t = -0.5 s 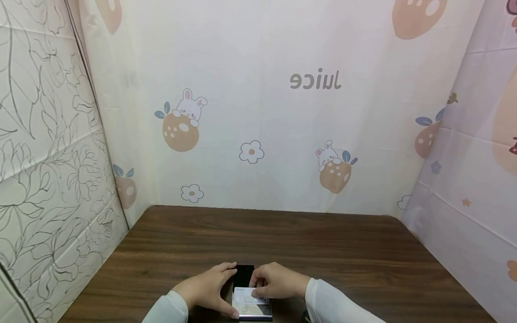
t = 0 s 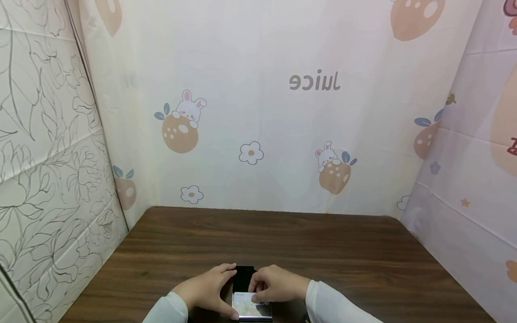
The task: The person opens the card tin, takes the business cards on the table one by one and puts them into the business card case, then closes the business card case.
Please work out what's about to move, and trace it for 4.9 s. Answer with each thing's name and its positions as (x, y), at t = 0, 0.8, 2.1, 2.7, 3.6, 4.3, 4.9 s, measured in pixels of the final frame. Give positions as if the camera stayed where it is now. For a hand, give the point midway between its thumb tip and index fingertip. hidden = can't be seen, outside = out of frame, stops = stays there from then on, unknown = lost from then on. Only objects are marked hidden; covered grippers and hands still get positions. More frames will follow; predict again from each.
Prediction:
left hand: (245, 295) (245, 295) (243, 287) (246, 283) (248, 269) (247, 283) (246, 300)
right hand: (259, 300) (259, 303) (277, 287) (273, 279) (273, 278) (272, 286) (273, 297)

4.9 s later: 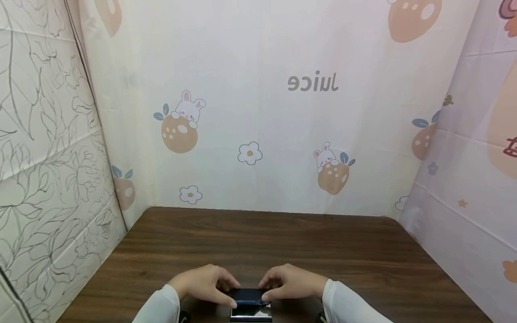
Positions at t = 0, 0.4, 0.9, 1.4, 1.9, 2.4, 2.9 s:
blue business card case: (250, 303) (251, 304) (251, 305) (250, 305) (258, 300) (264, 291) (268, 287)
left hand: (244, 299) (247, 306) (248, 307) (244, 307) (251, 303) (258, 294) (262, 288)
right hand: (270, 296) (269, 300) (270, 301) (271, 307) (277, 301) (284, 293) (287, 288)

